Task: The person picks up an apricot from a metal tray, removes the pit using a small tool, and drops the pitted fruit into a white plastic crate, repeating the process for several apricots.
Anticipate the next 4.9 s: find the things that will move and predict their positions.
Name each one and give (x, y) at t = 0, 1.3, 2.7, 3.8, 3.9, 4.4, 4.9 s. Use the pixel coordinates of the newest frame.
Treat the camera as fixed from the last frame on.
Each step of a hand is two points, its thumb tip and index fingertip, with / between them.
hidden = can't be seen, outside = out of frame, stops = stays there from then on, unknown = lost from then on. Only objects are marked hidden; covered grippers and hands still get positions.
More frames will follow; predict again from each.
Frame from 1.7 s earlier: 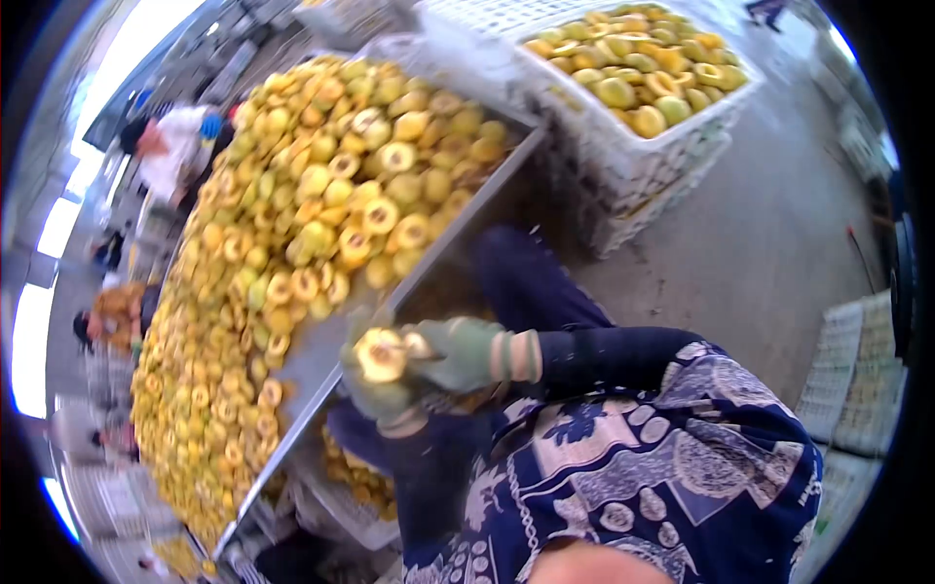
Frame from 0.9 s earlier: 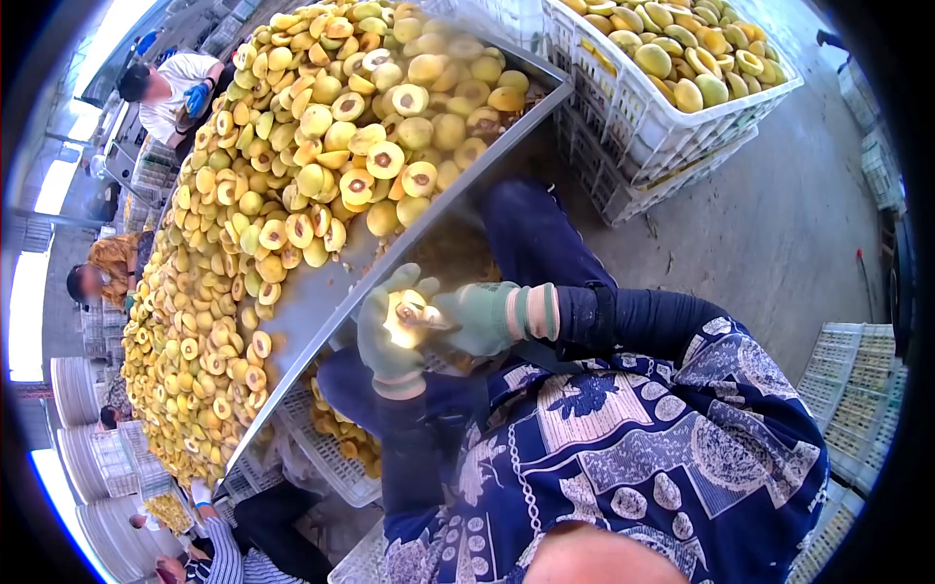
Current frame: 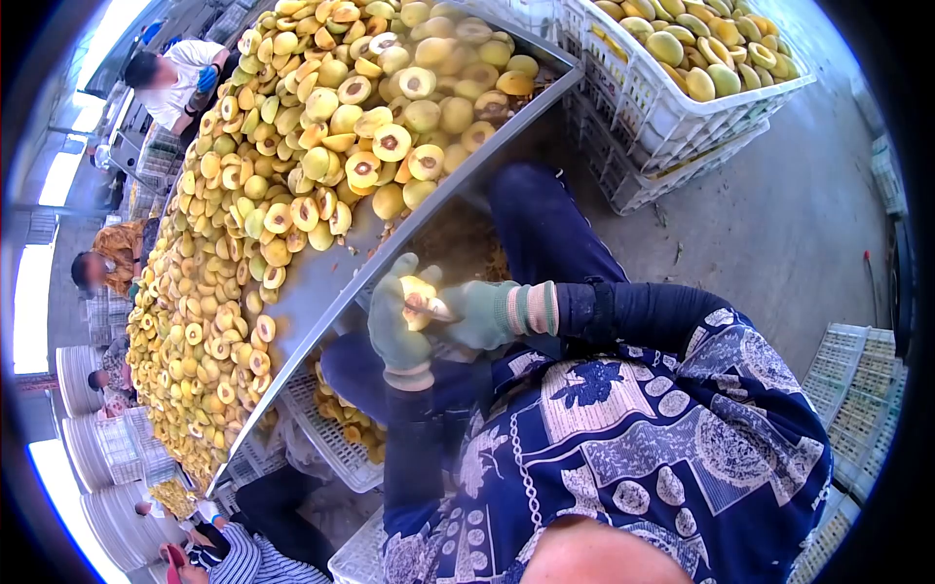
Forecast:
small metal pitting tool: (434, 307) (401, 340) (412, 254) (395, 295) (399, 299) (412, 313) (397, 320)
yellow apricot half: (416, 302) (393, 317) hidden hidden hidden hidden hidden
yellow apricot half: (304, 213) (304, 213) (319, 228) (364, 297) (367, 301) (393, 303) (381, 298)
left hand: (381, 284)/(402, 258) (364, 315)/(369, 283) (327, 224)/(320, 220) (326, 294)/(350, 260) (327, 294)/(354, 263) (358, 270)/(389, 264) (348, 286)/(369, 266)
right hand: (424, 323)/(440, 334) (408, 357)/(418, 374) (404, 272)/(411, 279) (400, 316)/(395, 307) (409, 320)/(406, 317) (423, 344)/(423, 343) (408, 332)/(412, 358)

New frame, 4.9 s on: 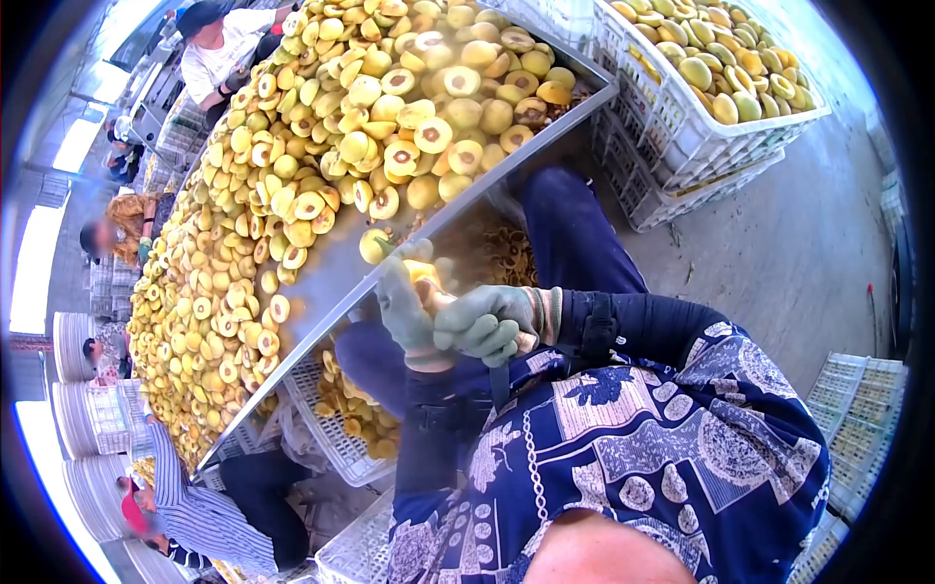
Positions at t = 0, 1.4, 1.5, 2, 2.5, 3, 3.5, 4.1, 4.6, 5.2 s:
small metal pitting tool: (437, 299) (433, 262) (419, 262) (429, 262) (441, 234) (432, 272) (447, 285) (451, 293) (431, 285) (464, 259)
yellow apricot half: (375, 245) (349, 249) (358, 254) (406, 260) (416, 262) (407, 269) (428, 283) (429, 286) (346, 315) hidden
left hand: (386, 263)/(407, 247) (332, 236)/(346, 214) (327, 238)/(355, 213) (381, 251)/(387, 220) (417, 265)/(409, 231) (365, 250)/(402, 228) (391, 239)/(433, 242) (397, 259)/(421, 247) (347, 295)/(332, 286) (393, 197)/(372, 205)
right hand: (446, 312)/(449, 338) (426, 281)/(432, 282) (415, 279)/(421, 271) (416, 278)/(416, 262) (419, 248)/(415, 263) (435, 292)/(445, 278) (469, 298)/(460, 297) (459, 328)/(470, 337) (438, 307)/(449, 330) (456, 277)/(460, 292)

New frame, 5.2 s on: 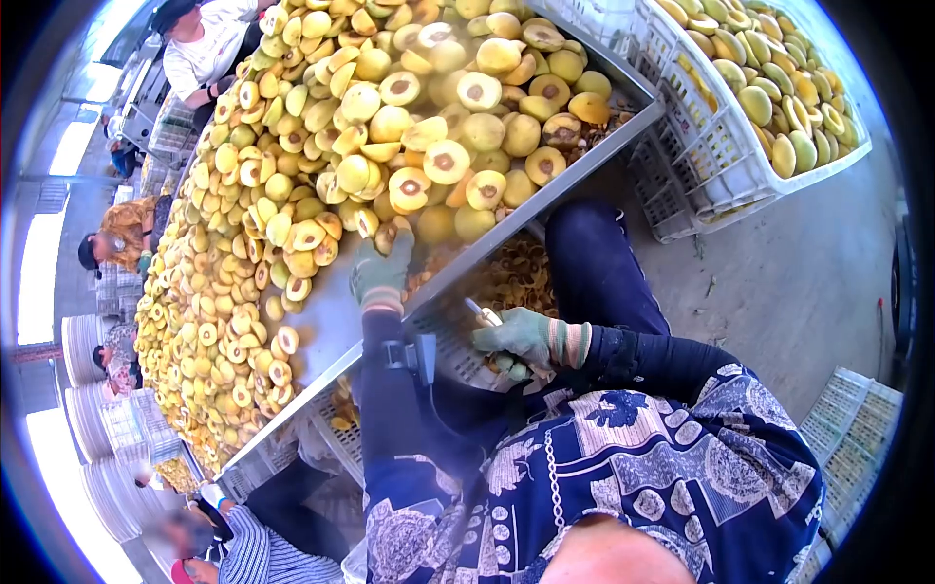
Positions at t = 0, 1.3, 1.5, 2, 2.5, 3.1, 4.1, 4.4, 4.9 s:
small metal pitting tool: (486, 317) (459, 349) (460, 353) (476, 375) (474, 380) (492, 377) (471, 335) stops
yellow apricot half: (389, 237) (442, 360) (443, 357) (454, 348) (459, 348) (428, 346) (439, 347) (450, 354) (450, 360)
left hand: (402, 233)/(379, 236) (392, 350)/(424, 305) (389, 346)/(419, 308) (404, 335)/(431, 305) (418, 339)/(421, 303) (389, 335)/(419, 311) (393, 325)/(431, 308) (402, 332)/(432, 318) (401, 326)/(444, 332)
right hand: (478, 340)/(481, 351) (465, 374)/(472, 351) (469, 375)/(471, 362) (480, 407)/(484, 414) (481, 382)/(491, 413) (504, 374)/(520, 413) (494, 351)/(488, 337) (492, 346)/(491, 334) (509, 341)/(491, 326)

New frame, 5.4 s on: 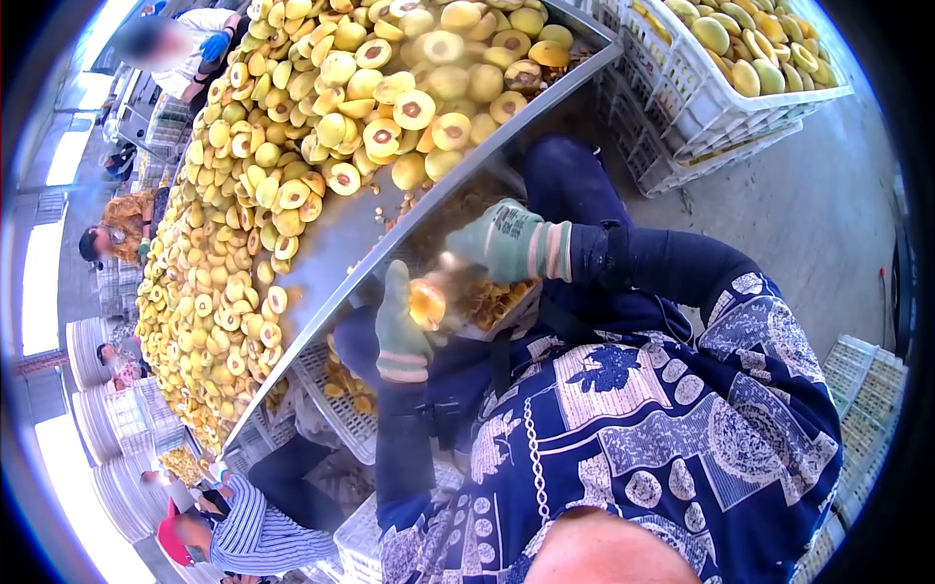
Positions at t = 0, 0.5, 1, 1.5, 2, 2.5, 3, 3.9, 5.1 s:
small metal pitting tool: (446, 263) (441, 265) (446, 271) (455, 246) (450, 260) (414, 210) (418, 247) (418, 287) (442, 266)
yellow apricot half: (427, 304) (429, 317) (433, 318) (343, 334) hidden hidden hidden hidden hidden
yellow apricot half: (343, 178) (343, 178) (343, 178) (343, 178) (343, 178) (372, 215) (399, 266) (390, 294) (311, 350)
left hand: (391, 260)/(440, 274) (400, 267)/(448, 286) (401, 270)/(442, 281) (303, 316)/(340, 304) (322, 218)/(313, 215) (363, 205)/(369, 202) (367, 243)/(385, 227) (340, 294)/(368, 247) (295, 319)/(305, 318)
right hand: (483, 261)/(465, 248) (475, 253)/(468, 243) (473, 265)/(460, 256) (467, 258)/(469, 249) (452, 273)/(464, 265) (403, 229)/(411, 221) (408, 269)/(401, 249) (419, 308)/(421, 284) (438, 294)/(448, 306)

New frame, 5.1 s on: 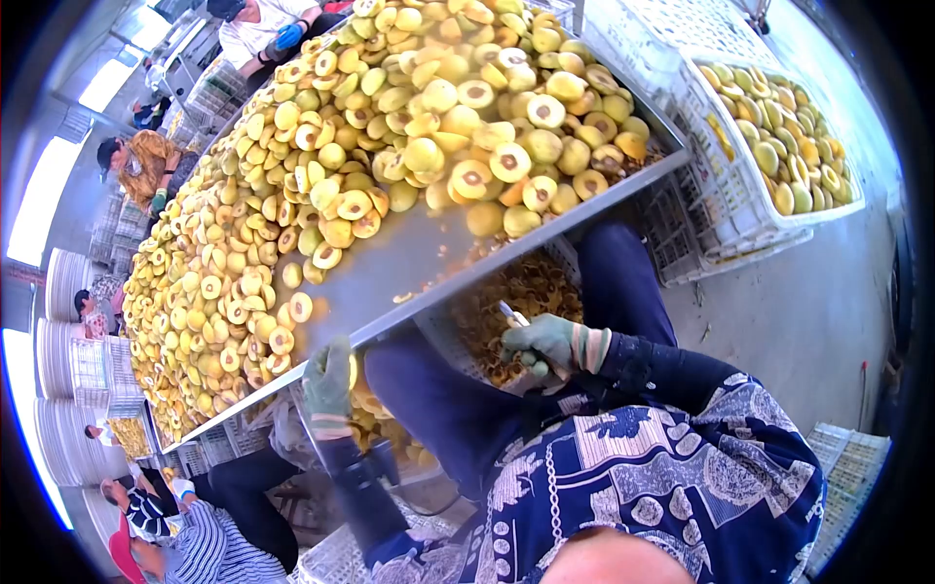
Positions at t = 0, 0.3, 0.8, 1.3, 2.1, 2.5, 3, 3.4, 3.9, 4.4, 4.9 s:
small metal pitting tool: (514, 317) (503, 310) (505, 317) (520, 307) (525, 333) (542, 363) (523, 370) (515, 319) (502, 301) (486, 307) (507, 329)
yellow apricot half: hidden (325, 253) (348, 277) (495, 295) (512, 331) (520, 346) (464, 346) hidden hidden hidden hidden
yellow apricot half: hidden hidden hidden (361, 267) (361, 267) (361, 267) (361, 267) (361, 267) (360, 273) (461, 307) (506, 326)
left hand: (337, 334)/(345, 336) (330, 252)/(310, 242) (359, 257)/(342, 264) (474, 279)/(491, 249) (471, 303)/(498, 282) (487, 308)/(516, 300) (457, 323)/(444, 298) (335, 315)/(325, 312) (356, 258)/(355, 250) (414, 284)/(442, 253) (480, 298)/(487, 277)
right hand: (505, 342)/(511, 355) (494, 327)/(500, 343) (503, 340)/(504, 348) (506, 324)/(496, 301) (538, 363)/(531, 343) (543, 401)/(555, 403) (530, 380)/(532, 412) (505, 338)/(509, 354) (490, 316)/(503, 332) (484, 330)/(488, 309) (520, 360)/(517, 341)

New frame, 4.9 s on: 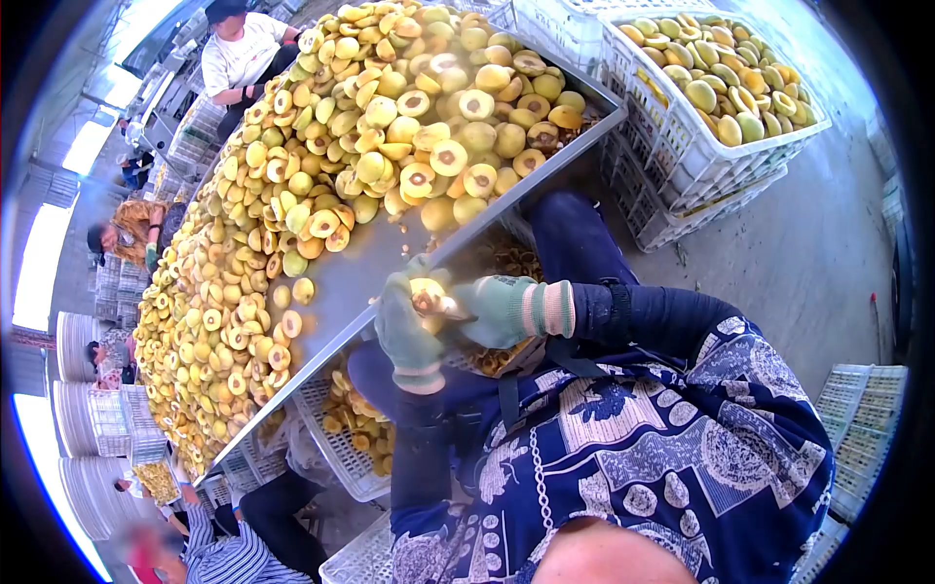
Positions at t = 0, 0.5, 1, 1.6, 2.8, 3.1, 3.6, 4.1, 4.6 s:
small metal pitting tool: (444, 305) (460, 326) (451, 327) (461, 333) (448, 315) (472, 282) (494, 248) (456, 247) (468, 276)
yellow apricot half: (427, 298) (438, 315) (434, 317) (445, 323) (369, 346) hidden hidden hidden hidden
yellow apricot half: (396, 201) (396, 201) (396, 201) (396, 201) (396, 201) (396, 201) (419, 189) (438, 265) (437, 288)
left hand: (403, 277)/(417, 261) (400, 284)/(436, 282) (393, 290)/(427, 285) (418, 297)/(435, 291) (363, 332)/(345, 320) (328, 336)/(317, 336) (437, 184)/(407, 169) (418, 249)/(428, 235) (418, 292)/(417, 259)
right hand: (458, 331)/(458, 316) (464, 355)/(468, 361) (458, 361)/(470, 370) (462, 359)/(475, 368) (462, 322)/(468, 350) (463, 302)/(469, 317) (481, 263)/(487, 278) (450, 255)/(447, 243) (458, 289)/(454, 278)

